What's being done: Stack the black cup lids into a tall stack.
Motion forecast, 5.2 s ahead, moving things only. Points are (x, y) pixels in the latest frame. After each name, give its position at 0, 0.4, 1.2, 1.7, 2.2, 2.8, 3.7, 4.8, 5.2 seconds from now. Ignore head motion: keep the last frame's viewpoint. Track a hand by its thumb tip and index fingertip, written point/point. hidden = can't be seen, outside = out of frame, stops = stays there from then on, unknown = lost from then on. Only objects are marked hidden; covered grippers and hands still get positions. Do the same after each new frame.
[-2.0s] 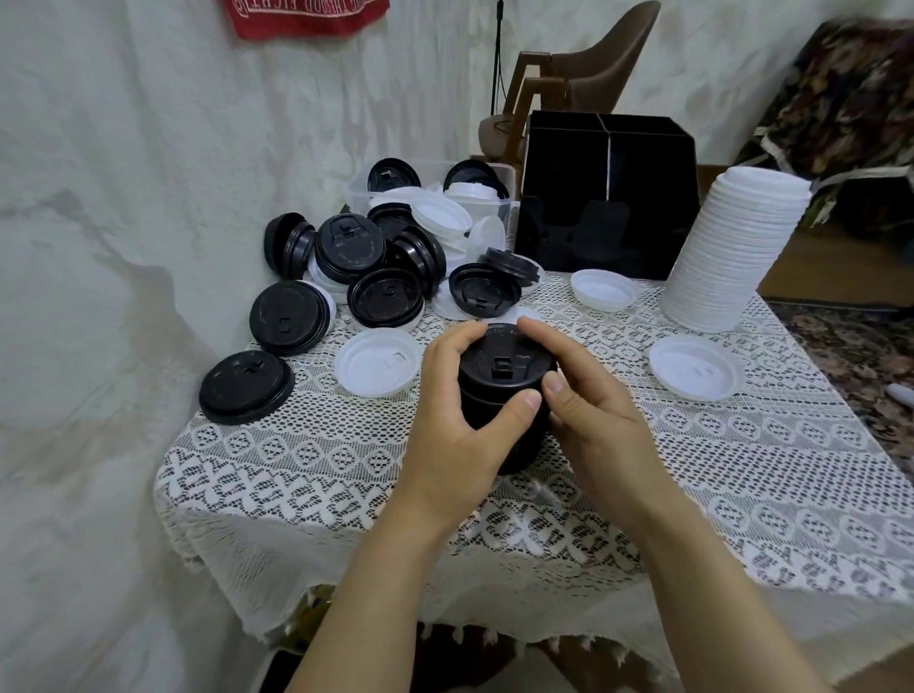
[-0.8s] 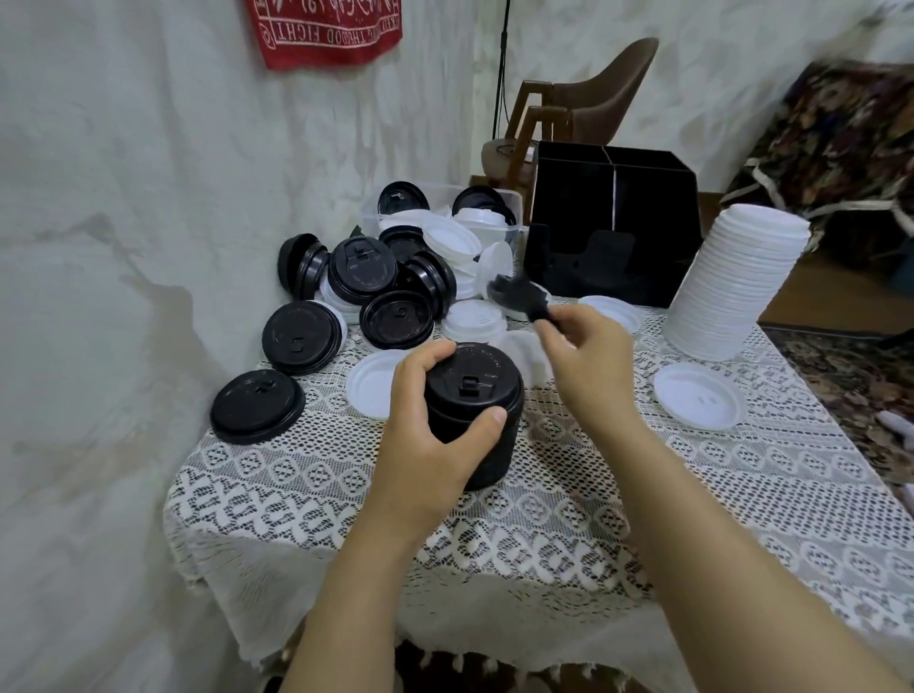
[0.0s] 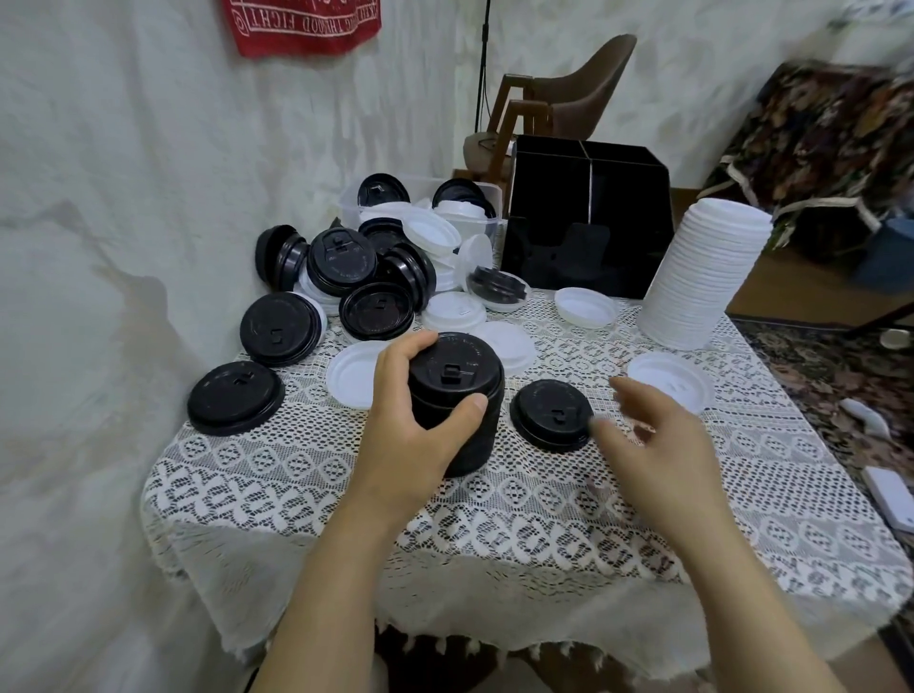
stack of black cup lids: (457, 406) (458, 405) (489, 419) (495, 417) (496, 414) (496, 412) stops
black cup lid: (551, 413) (556, 399) (495, 368) (503, 368) (504, 368) (504, 368) (504, 368) hidden hidden
black cup lid: (236, 396) (236, 396) (236, 396) (236, 396) (237, 391) (332, 390) (411, 349) (507, 358) (505, 362)
left hand: (486, 400)/(452, 336) (494, 417)/(449, 332) (520, 426)/(488, 348) (496, 436)/(463, 339) (303, 398)/(247, 360) (348, 404)/(325, 348) (446, 401)/(385, 285) (502, 403)/(506, 326) (508, 392)/(511, 328)
right hand: (589, 416)/(604, 371) (530, 422)/(553, 358) (470, 408)/(479, 340) (489, 407)/(490, 348) (497, 411)/(492, 352) (493, 406)/(490, 355) (492, 410)/(499, 347) (490, 422)/(522, 326) (511, 395)/(520, 337)

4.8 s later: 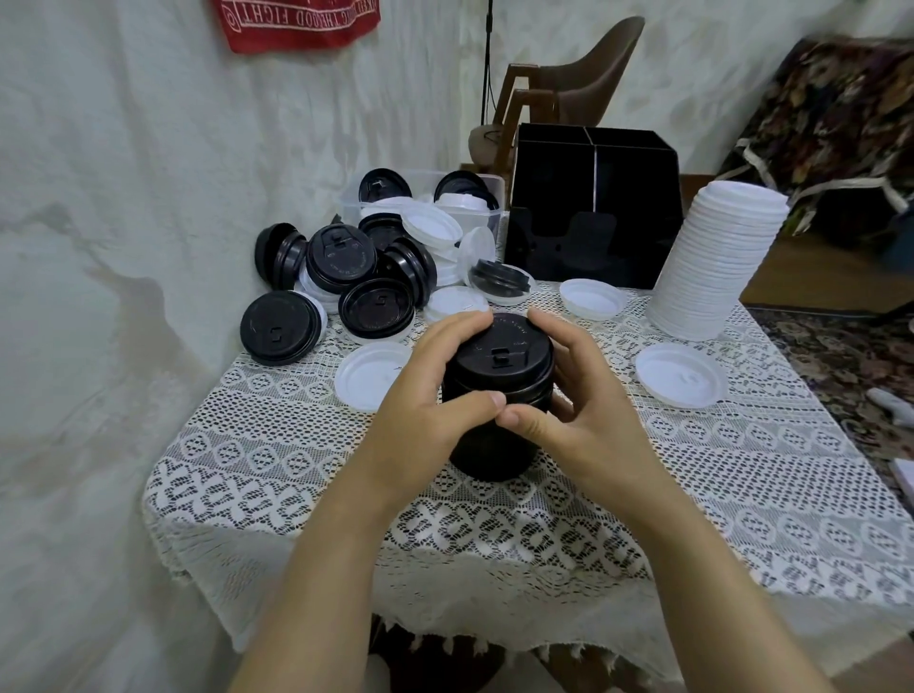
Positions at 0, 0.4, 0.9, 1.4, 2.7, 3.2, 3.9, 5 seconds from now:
stack of black cup lids: (497, 403) (498, 403) (498, 405) (491, 403) (459, 395) (459, 397) (462, 399) (469, 408)
black cup lid: (501, 351) (500, 356) (499, 360) (494, 360) (462, 357) (462, 357) (462, 357) hidden
black cup lid: (500, 277) (500, 277) (500, 277) (500, 277) (495, 273) (544, 325) (557, 415) (492, 336)
left hand: (499, 399)/(503, 319) (504, 388)/(508, 321) (511, 401)/(502, 334) (504, 404)/(495, 331) (473, 403)/(459, 321) (472, 402)/(460, 323) (471, 401)/(461, 320) (504, 410)/(461, 315)
right hand: (486, 418)/(519, 318) (508, 390)/(517, 330) (509, 400)/(512, 328) (508, 398)/(506, 325) (470, 271)/(505, 267) (519, 347)/(532, 312) (522, 426)/(581, 359) (483, 378)/(488, 296)

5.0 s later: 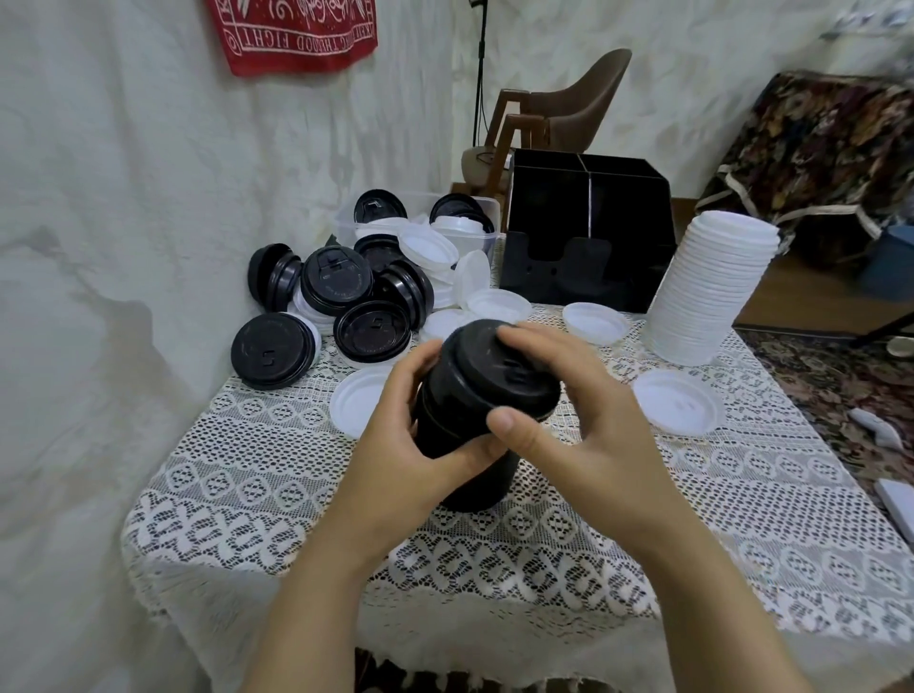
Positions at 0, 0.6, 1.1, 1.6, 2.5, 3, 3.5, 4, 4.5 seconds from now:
black cup lid: (498, 370) (479, 382) (478, 387) (476, 384) hidden hidden hidden hidden hidden
black cup lid: (271, 349) (271, 349) (271, 349) (271, 342) (460, 369) (483, 383) (481, 386) (479, 390) (476, 382)
left hand: (508, 443)/(463, 343) (502, 447)/(466, 342) (382, 392)/(378, 331) (303, 374)/(263, 315) (506, 426)/(480, 328) (525, 438)/(504, 340) (522, 444)/(500, 345) (520, 445)/(490, 353) (387, 355)/(388, 327)
right hand: (489, 414)/(492, 327) (466, 430)/(456, 353) (454, 434)/(454, 361) (455, 437)/(454, 365) (452, 461)/(500, 326) (506, 447)/(501, 340) (493, 414)/(482, 351) stops

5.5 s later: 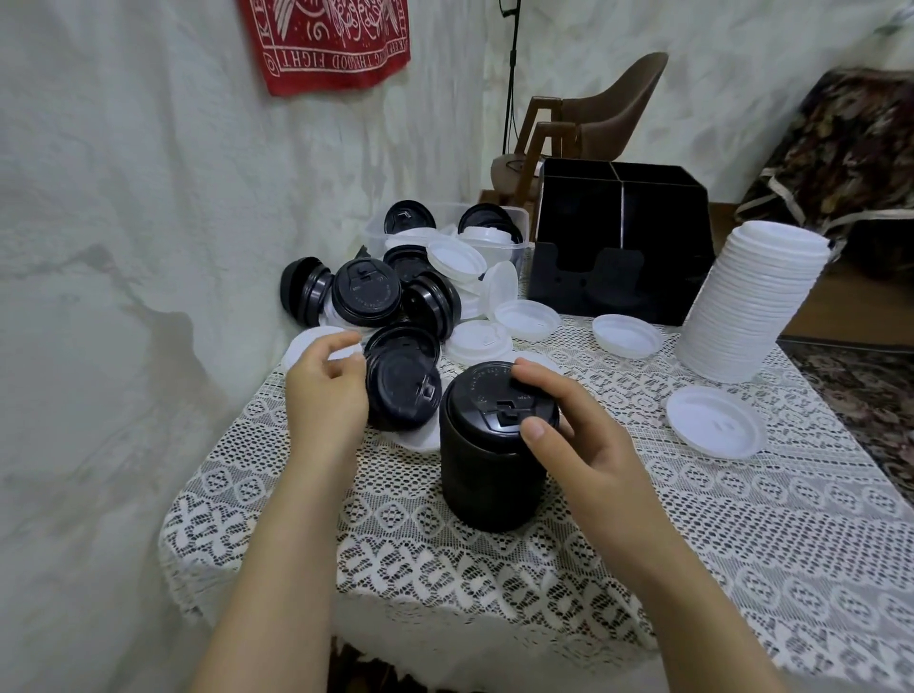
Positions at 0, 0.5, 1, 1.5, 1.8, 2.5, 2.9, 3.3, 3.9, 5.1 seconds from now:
black cup lid: (403, 387) (400, 387) (460, 353) (501, 394) (502, 395) (507, 407) (501, 404) (501, 404) hidden hidden
black cup lid: hidden hidden hidden (386, 397) (386, 397) (386, 397) (395, 392) (399, 394) (483, 364) (505, 405)
left hand: (354, 353)/(369, 333) (432, 398)/(380, 347) (486, 404)/(464, 318) (527, 449)/(511, 360) (521, 436)/(513, 364) (511, 443)/(518, 379) (435, 391)/(371, 357) (431, 405)/(382, 347) (514, 422)/(492, 318) (513, 450)/(514, 373)
right hand: (520, 428)/(503, 374) (521, 429)/(504, 377) (513, 432)/(513, 362) (535, 446)/(527, 351) (522, 427)/(522, 357) (534, 448)/(524, 368) (524, 449)/(517, 367) (524, 451)/(518, 368) (525, 449)/(520, 367) (516, 426)/(495, 385)

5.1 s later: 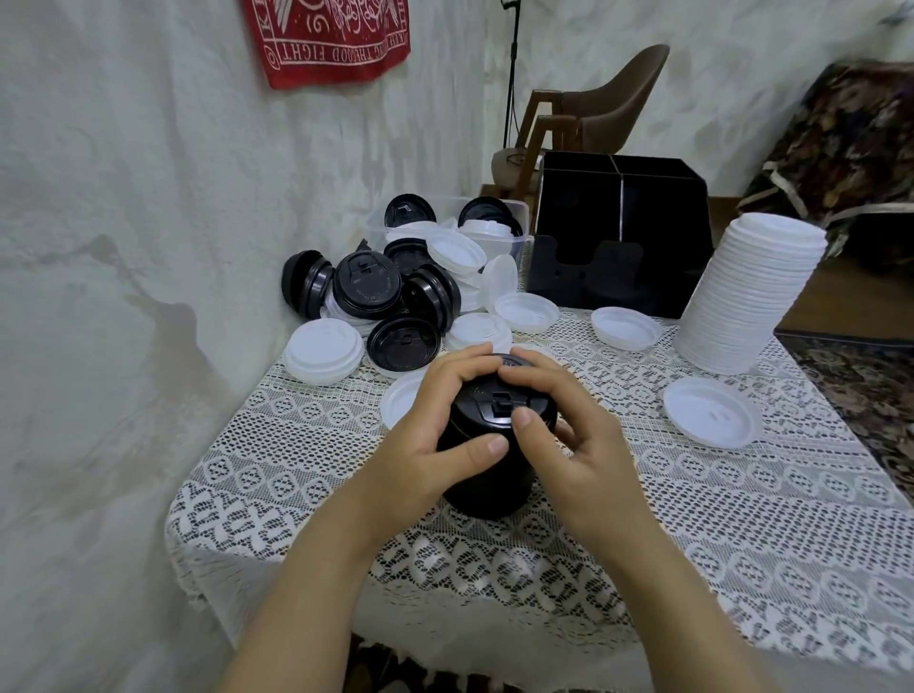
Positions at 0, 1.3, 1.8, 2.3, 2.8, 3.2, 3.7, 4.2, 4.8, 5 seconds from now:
black cup lid: (403, 343) (385, 349) (381, 322) (407, 396) (404, 393) (412, 340) (488, 376) (499, 382) (509, 395) (511, 398)
left hand: (511, 437)/(512, 363) (379, 382)/(387, 367) (370, 326)/(365, 302) (383, 347)/(395, 353) (427, 417)/(400, 336) (434, 376)/(398, 291) (500, 407)/(503, 344) (518, 417)/(520, 353) (528, 427)/(526, 360) (530, 432)/(526, 363)
right hand: (513, 414)/(494, 373) (512, 413)/(496, 372) (513, 413)/(495, 374) (514, 411)/(493, 372) (512, 410)/(493, 374) (511, 413)/(493, 372) (513, 424)/(521, 331) (516, 426)/(519, 344) (535, 399)/(514, 354) (538, 404)/(516, 362)

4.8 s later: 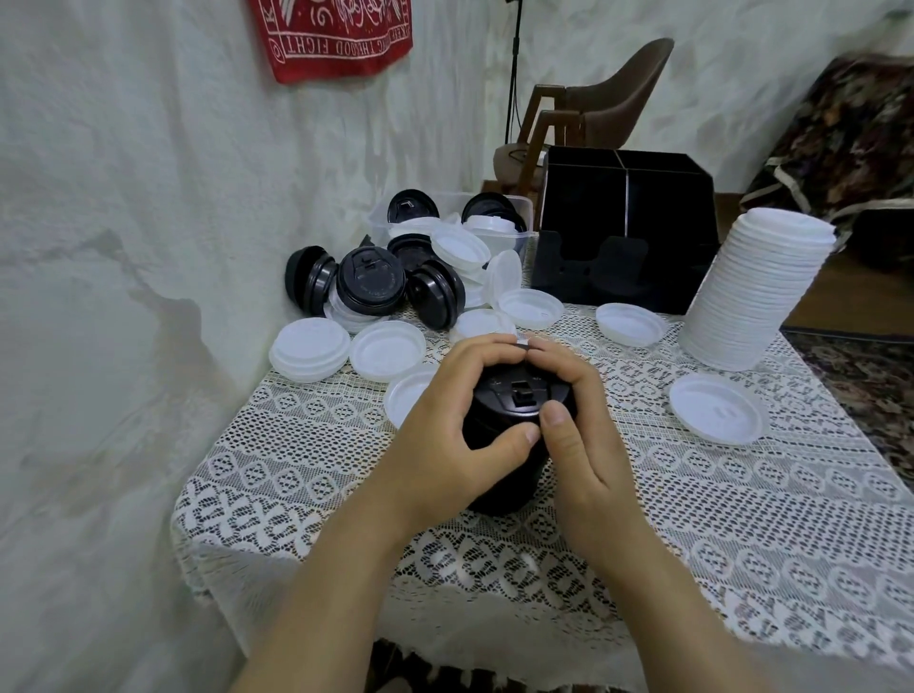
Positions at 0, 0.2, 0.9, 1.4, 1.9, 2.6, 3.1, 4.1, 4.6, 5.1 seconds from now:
stack of black cup lids: (510, 434) (511, 436) (504, 435) (484, 421) (404, 376) (398, 366) stops
black cup lid: (517, 390) (519, 394) (506, 396) (487, 382) (405, 339) (399, 332) stops
black cup lid: hidden hidden (433, 289) (433, 289) (433, 289) (431, 284) (434, 290) (486, 362) (494, 374) (449, 294)
white cup lid: (414, 396) (414, 396) (414, 396) (382, 398) (316, 372) (301, 362) stops
left hand: (536, 422)/(533, 355) (539, 427)/(534, 359) (515, 445)/(514, 373) (487, 428)/(482, 349) (417, 371)/(399, 307) (402, 368)/(387, 304) stops
right hand: (543, 395)/(521, 350) (546, 400)/(524, 357) (528, 412)/(507, 370) (508, 406)/(490, 362) (416, 349)/(406, 317) (444, 292)/(448, 260) (423, 305)/(447, 255) (471, 397)/(476, 303) (483, 409)/(467, 327) (439, 320)/(442, 267)

